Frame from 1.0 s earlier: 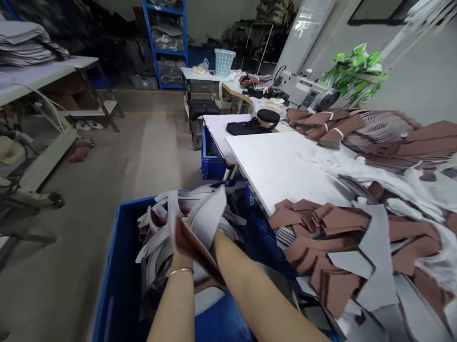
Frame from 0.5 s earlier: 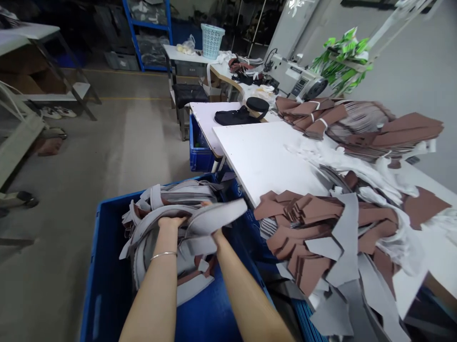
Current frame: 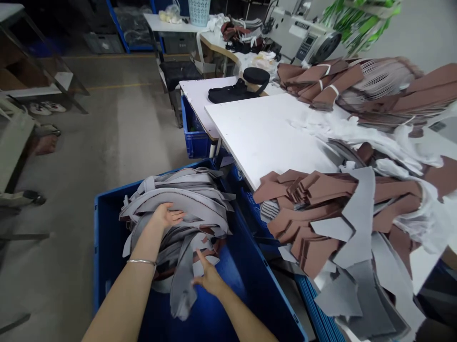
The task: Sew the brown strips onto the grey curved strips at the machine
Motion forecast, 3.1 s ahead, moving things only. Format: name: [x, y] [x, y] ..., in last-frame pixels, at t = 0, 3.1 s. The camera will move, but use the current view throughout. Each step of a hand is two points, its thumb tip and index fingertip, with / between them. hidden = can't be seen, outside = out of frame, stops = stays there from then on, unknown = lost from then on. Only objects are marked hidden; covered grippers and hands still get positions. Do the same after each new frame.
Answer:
bunch of grey curved strips: [184, 217] [172, 214]
left hand: [175, 203]/[181, 205] [157, 217]/[164, 212]
right hand: [187, 278]/[190, 253] [178, 208]/[169, 190]

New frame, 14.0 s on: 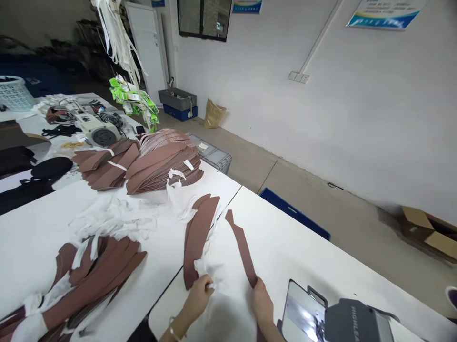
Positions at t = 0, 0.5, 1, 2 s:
narrow brown strip: [244, 252] [259, 270] stops
white cloth tie strip: [209, 263] [236, 326] [206, 259] [179, 199]
left hand: [209, 289]/[210, 289] outside unknown
right hand: [260, 292]/[254, 279] [229, 280]/[222, 265] [216, 320]/[212, 320] [218, 255]/[220, 256]

